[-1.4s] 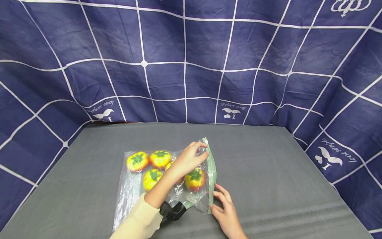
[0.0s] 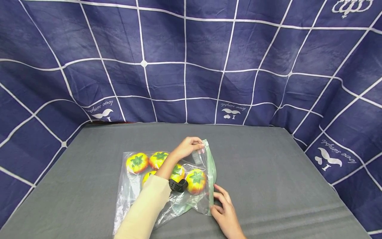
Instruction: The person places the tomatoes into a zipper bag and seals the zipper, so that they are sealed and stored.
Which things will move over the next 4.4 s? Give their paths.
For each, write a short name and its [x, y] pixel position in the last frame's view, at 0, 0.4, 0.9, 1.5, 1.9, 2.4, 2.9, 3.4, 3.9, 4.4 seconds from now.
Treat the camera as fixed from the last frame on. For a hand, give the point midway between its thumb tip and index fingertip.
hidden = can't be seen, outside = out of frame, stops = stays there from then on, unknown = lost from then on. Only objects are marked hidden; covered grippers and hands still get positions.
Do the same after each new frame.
clear zipper bag of tomatoes: [171, 185] [171, 182] [171, 181] [170, 181] [170, 181] [170, 182] [170, 186] [170, 191] [174, 198] [184, 201]
left hand: [202, 148] [198, 142] [195, 138] [194, 138] [193, 137] [190, 138] [188, 140] [177, 143] [169, 151] [161, 160]
right hand: [207, 205] [209, 197] [208, 198] [208, 201] [208, 203] [208, 206] [211, 208] [223, 197] [230, 186] [230, 167]

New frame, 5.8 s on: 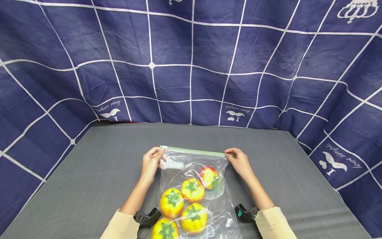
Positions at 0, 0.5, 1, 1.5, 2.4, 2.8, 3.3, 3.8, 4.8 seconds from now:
right hand: [225, 154] [210, 142] [184, 144] [165, 150] [163, 155] [170, 156] [179, 158] [189, 159] [214, 161]

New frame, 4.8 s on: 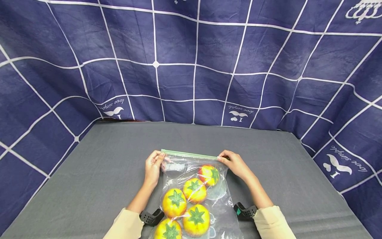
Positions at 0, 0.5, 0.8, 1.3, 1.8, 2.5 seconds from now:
right hand: [217, 161] [227, 161] [229, 161] [229, 162] [236, 158] [253, 155]

